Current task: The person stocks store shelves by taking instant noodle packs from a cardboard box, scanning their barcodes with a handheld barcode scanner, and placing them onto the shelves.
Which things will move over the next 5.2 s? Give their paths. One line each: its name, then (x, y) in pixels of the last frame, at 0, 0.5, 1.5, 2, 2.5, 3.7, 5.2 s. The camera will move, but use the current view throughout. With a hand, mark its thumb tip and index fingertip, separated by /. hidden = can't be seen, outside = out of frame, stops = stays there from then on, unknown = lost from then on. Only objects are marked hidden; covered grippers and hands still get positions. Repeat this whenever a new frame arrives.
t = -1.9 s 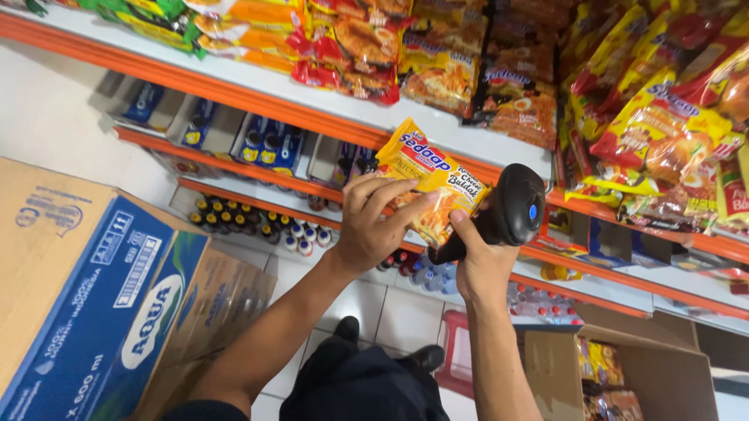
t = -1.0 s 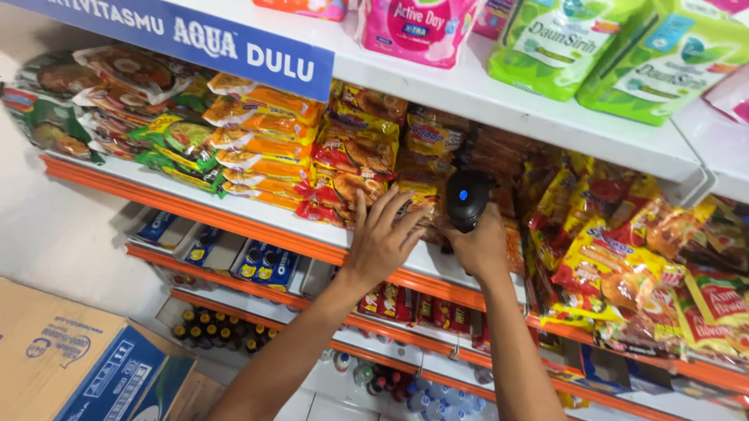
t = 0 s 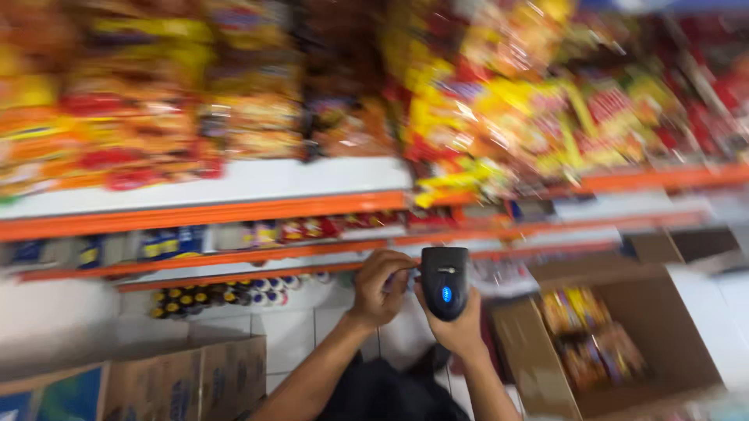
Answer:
black handheld barcode scanner: (445, 281) (576, 357) (491, 324) (504, 324) (529, 318) (616, 349) (397, 303)
yellow Sedaap cheese noodle pack: (558, 313) (558, 313) (488, 339) (499, 331) (525, 322) (557, 329) (307, 287)
left hand: (405, 268)/(410, 263) (528, 349)/(542, 324) (525, 345)/(529, 320) (525, 341)/(526, 317) (527, 341)/(530, 312) (525, 317)/(514, 292) (298, 315)/(305, 290)
right hand: (418, 290)/(432, 276) (552, 355)/(554, 352) (488, 336)/(490, 328) (502, 337)/(501, 333) (525, 331)/(526, 321) (580, 353)/(587, 344) (369, 323)/(376, 307)

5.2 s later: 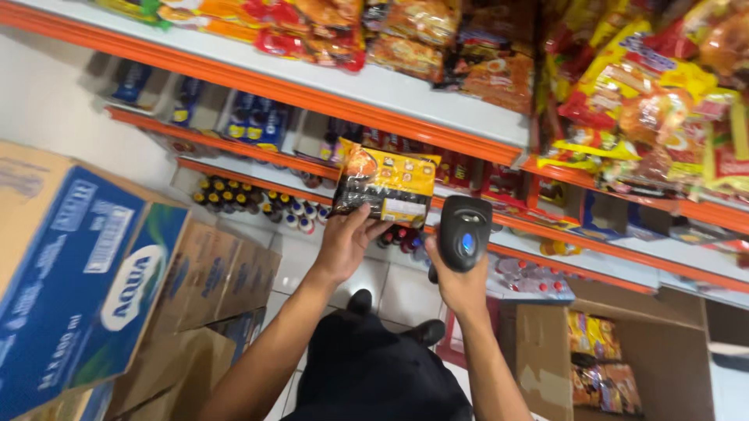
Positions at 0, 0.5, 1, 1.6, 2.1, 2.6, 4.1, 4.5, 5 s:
black handheld barcode scanner: (463, 234) (422, 247) (451, 204) (455, 202) (465, 208) (462, 213) (499, 146) (512, 109) (481, 89)
yellow Sedaap cheese noodle pack: (385, 185) (358, 165) (364, 169) (374, 164) (392, 170) (388, 172) (427, 123) (414, 83) (412, 42)
left hand: (364, 208)/(375, 190) (371, 190)/(370, 171) (367, 195)/(364, 179) (386, 197)/(380, 180) (388, 199)/(386, 188) (389, 208)/(393, 197) (387, 156)/(412, 123) (390, 123)/(415, 94) (392, 91)/(410, 56)
right hand: (429, 242)/(440, 231) (390, 261)/(394, 247) (409, 217)/(427, 205) (410, 213)/(428, 201) (416, 216)/(438, 205) (416, 220)/(437, 210) (451, 154)/(469, 128) (463, 118)/(477, 102) (436, 110)/(445, 98)

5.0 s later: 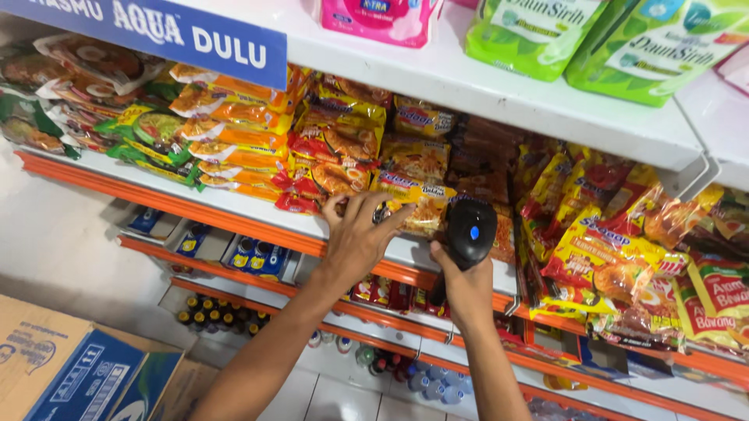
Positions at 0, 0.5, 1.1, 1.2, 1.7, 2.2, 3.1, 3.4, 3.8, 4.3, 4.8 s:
black handheld barcode scanner: (469, 232) (457, 228) (487, 281) (493, 323) outside outside outside outside outside outside outside
yellow Sedaap cheese noodle pack: (412, 201) (410, 191) (426, 223) stops
left hand: (395, 231)/(410, 208) (399, 220)/(400, 206) (420, 258)/(420, 255) (445, 307)/(446, 306) outside outside outside outside outside outside outside
right hand: (432, 247)/(439, 236) (427, 244)/(431, 231) (448, 291)/(460, 287) (455, 330)/(468, 321) outside outside outside outside outside outside outside

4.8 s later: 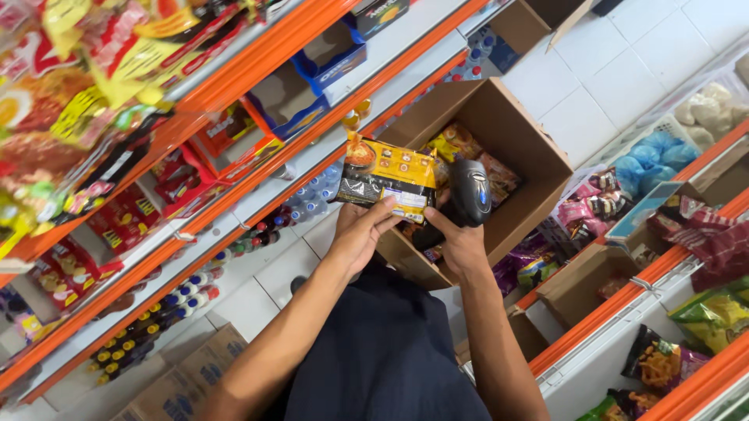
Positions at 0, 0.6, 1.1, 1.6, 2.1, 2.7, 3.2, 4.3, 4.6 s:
black handheld barcode scanner: (469, 193) (385, 222) (302, 252) (241, 319) (221, 339) (171, 318) (31, 306) outside outside
yellow Sedaap cheese noodle pack: (389, 178) (298, 215) (205, 253) (147, 282) (131, 294) (43, 361) outside outside outside
left hand: (390, 204)/(394, 189) (313, 240)/(312, 216) (233, 275)/(233, 251) (185, 296)/(179, 277) (171, 304)/(163, 289) (96, 350)/(36, 352) outside outside outside
right hand: (425, 213)/(442, 197) (342, 254)/(359, 231) (278, 280)/(281, 259) (231, 348)/(240, 346) (213, 370)/(221, 360) (159, 355)/(160, 328) (21, 349)/(12, 298) outside outside

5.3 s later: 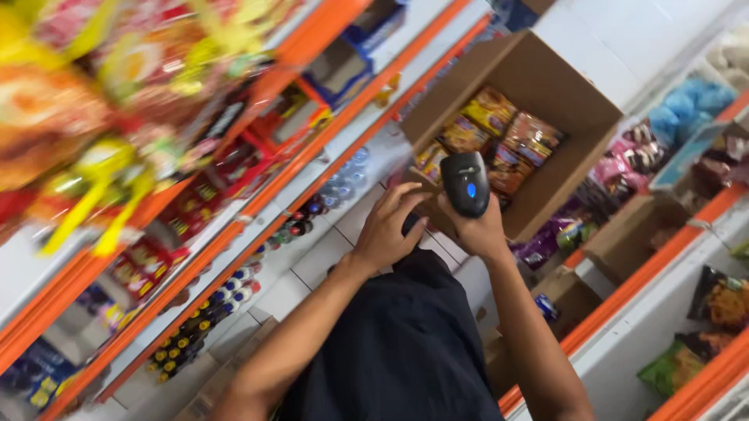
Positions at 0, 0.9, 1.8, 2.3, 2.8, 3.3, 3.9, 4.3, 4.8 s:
black handheld barcode scanner: (466, 184) (467, 164) (517, 155) (523, 144) (533, 147) (507, 174) (500, 175) (493, 169) (404, 176)
black and orange Sedaap noodle pack: (508, 171) (501, 163) (471, 125) (458, 116) (463, 118) (451, 98) (440, 103) (408, 120) (313, 228)
left hand: (422, 220)/(423, 194) (432, 202)/(431, 176) (444, 143)/(449, 141) (449, 143)/(447, 132) (456, 143)/(454, 135) (452, 129)/(442, 115) (444, 133)/(436, 120) (421, 146)/(405, 124) (316, 245)/(309, 242)
right hand: (440, 199)/(444, 192) (477, 180)/(478, 158) (490, 173)/(502, 149) (487, 151)/(500, 140) (492, 162)/(512, 141) (481, 188)/(482, 183) (477, 192)/(474, 182) (463, 183)/(463, 169) (365, 210)/(379, 159)

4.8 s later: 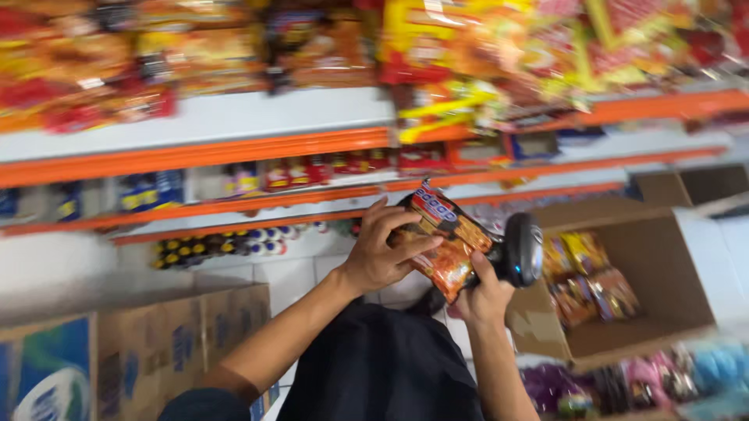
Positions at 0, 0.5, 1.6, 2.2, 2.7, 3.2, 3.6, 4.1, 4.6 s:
black handheld barcode scanner: (520, 249) (446, 175) (349, 122) (358, 120) (452, 211) (550, 292) (506, 303) (508, 301) (574, 293)
black and orange Sedaap noodle pack: (445, 237) (333, 163) (334, 56) (337, 58) (302, 19) hidden hidden hidden hidden
black and orange Sedaap noodle pack: (482, 313) (482, 313) (482, 313) (482, 313) (482, 313) (482, 313) (482, 313) (499, 322) (539, 305)
left hand: (421, 253)/(437, 244) (307, 204)/(293, 180) (329, 94)/(319, 59) (325, 124)/(314, 87) (401, 194)/(406, 179) (496, 287)/(512, 261) (504, 295)/(502, 288) (501, 301)/(502, 288) (480, 293)/(503, 271)
right hand: (473, 254)/(501, 227) (400, 180)/(419, 154) (323, 139)/(338, 90) (332, 144)/(345, 116) (411, 216)/(418, 190) (526, 291)/(530, 287) (496, 312)/(504, 319) (498, 311)/(519, 304) (553, 301)/(558, 304)

